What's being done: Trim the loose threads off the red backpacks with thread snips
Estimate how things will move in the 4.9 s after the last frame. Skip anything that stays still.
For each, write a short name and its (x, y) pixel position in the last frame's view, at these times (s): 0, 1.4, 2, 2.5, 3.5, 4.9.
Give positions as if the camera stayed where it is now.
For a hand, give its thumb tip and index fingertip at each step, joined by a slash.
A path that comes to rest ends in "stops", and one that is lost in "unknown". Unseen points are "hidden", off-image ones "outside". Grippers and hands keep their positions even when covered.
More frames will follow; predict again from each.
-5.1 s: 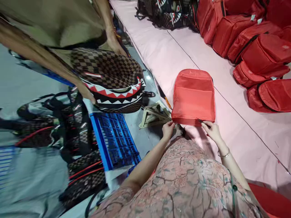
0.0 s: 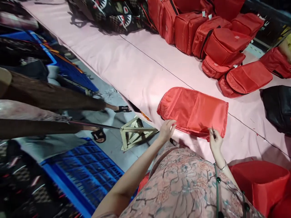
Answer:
red inside-out backpack: (193, 113) (200, 108) (199, 108) (199, 108) (199, 108) (194, 110)
black thread snips: (214, 133) (203, 133) (200, 131) (198, 131) (200, 132) (186, 126)
left hand: (176, 125)/(177, 123) (189, 125)/(191, 124) (192, 126)/(193, 127) (191, 125)/(192, 125) (194, 130)/(193, 131) (168, 119)/(166, 121)
right hand: (211, 130)/(209, 128) (202, 133)/(203, 131) (199, 132)/(199, 131) (197, 131)/(198, 131) (198, 131)/(198, 133) (187, 128)/(186, 125)

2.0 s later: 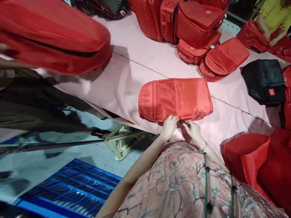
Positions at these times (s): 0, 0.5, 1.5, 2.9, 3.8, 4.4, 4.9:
red inside-out backpack: (176, 100) (176, 100) (175, 100) (176, 102) (172, 103) (173, 103) (180, 106)
black thread snips: (186, 123) (184, 123) (185, 123) (168, 122) (156, 120) (159, 120) (193, 121)
left hand: (177, 120)/(178, 120) (175, 119)/(176, 119) (179, 123)/(178, 124) (148, 119)/(147, 120) (150, 122)/(149, 124) (151, 124)/(150, 126) (160, 133)/(157, 136)
right hand: (184, 124)/(185, 123) (182, 124)/(183, 123) (183, 124)/(184, 125) (169, 123)/(168, 120) (159, 120)/(158, 120) (162, 121)/(161, 120) (191, 122)/(191, 118)

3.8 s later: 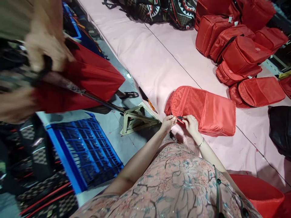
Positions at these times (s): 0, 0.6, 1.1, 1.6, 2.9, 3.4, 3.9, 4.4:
red inside-out backpack: (201, 111) (202, 111) (204, 117) (201, 116) (191, 115) (195, 117) (213, 117) (205, 115)
black thread snips: (181, 119) (185, 120) (212, 136) (237, 127) (219, 126) (221, 135) (227, 145) (214, 147)
left hand: (177, 118)/(174, 119) (176, 120)/(174, 122) (178, 131)/(175, 132) (176, 120)/(173, 122) (167, 99)/(164, 96) (172, 96)/(171, 97) unknown
right hand: (184, 120)/(183, 119) (187, 122)/(186, 121) (210, 135)/(211, 132) (237, 126)/(236, 126) (215, 123)/(214, 125) (214, 131)/(216, 134) (222, 141)/(225, 146) (217, 144)/(214, 147)

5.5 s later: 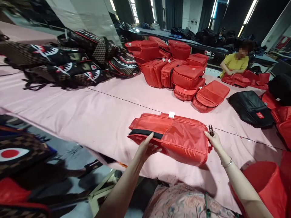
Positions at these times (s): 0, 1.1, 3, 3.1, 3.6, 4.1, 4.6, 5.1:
red inside-out backpack: (172, 138) (165, 132) (164, 130) stops
black thread snips: (211, 130) (190, 159) (186, 154) (186, 154) (185, 153) (193, 158) (188, 157) (188, 156)
left hand: (154, 135)/(155, 137) (174, 159)/(175, 161) (178, 149)/(176, 153) (178, 149)/(176, 153) (179, 149)/(176, 154) (181, 154)/(181, 157) (180, 156)/(181, 153) (180, 152)/(181, 152)
right hand: (205, 131)/(208, 135) (188, 160)/(188, 158) (189, 156)/(187, 154) (189, 155)/(188, 154) (185, 156)/(186, 154) (191, 160)/(192, 159) (188, 159)/(190, 157) (187, 157)/(189, 155)

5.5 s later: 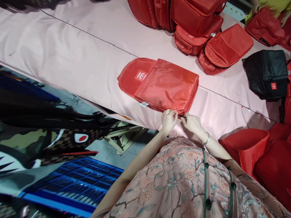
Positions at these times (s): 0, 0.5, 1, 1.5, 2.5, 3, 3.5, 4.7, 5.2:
red inside-out backpack: (160, 85) (160, 86) (159, 86) (159, 87) (161, 90) (164, 92) (165, 95) (166, 92) (183, 101)
black thread snips: (183, 117) (183, 117) (188, 120) (185, 120) (186, 123) (194, 117) (201, 113) (204, 107) (213, 97)
left hand: (176, 114)/(177, 114) (177, 114)/(177, 114) (176, 120)/(176, 119) (178, 117)/(177, 118) (141, 105)/(142, 106) (145, 107)/(141, 105) (153, 106)/(151, 108) unknown
right hand: (182, 118)/(185, 117) (182, 117)/(184, 117) (186, 121)/(189, 124) (184, 119)/(187, 122) (183, 122)/(186, 124) unknown

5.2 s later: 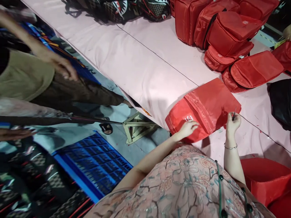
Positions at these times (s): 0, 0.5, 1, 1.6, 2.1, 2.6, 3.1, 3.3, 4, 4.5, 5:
red inside-out backpack: (204, 111) (205, 112) (202, 112) (202, 113) (204, 113) (204, 112) (205, 112) (205, 112) (195, 116) (200, 103) (219, 99)
black thread snips: (234, 114) (182, 120) (178, 119) (193, 123) (187, 112) (182, 110) (182, 110) (182, 113) (210, 117) (218, 114) (210, 131)
left hand: (198, 127)/(199, 126) (169, 119)/(170, 118) (166, 116)/(167, 117) (172, 114)/(172, 115) (178, 106)/(178, 107) (175, 106)/(176, 108) (173, 102)/(174, 105) (165, 104)/(169, 107) (175, 121)/(172, 119) (184, 113)/(178, 106) (187, 113)/(184, 108)
right hand: (230, 114)/(231, 114) (184, 122)/(184, 120) (179, 121)/(180, 120) (194, 125)/(195, 122) (186, 114)/(188, 111) (183, 112)/(183, 111) (182, 111)/(182, 111) (182, 114)/(182, 114) (209, 120)/(210, 117) (219, 117)/(216, 115) (210, 131)/(208, 133)

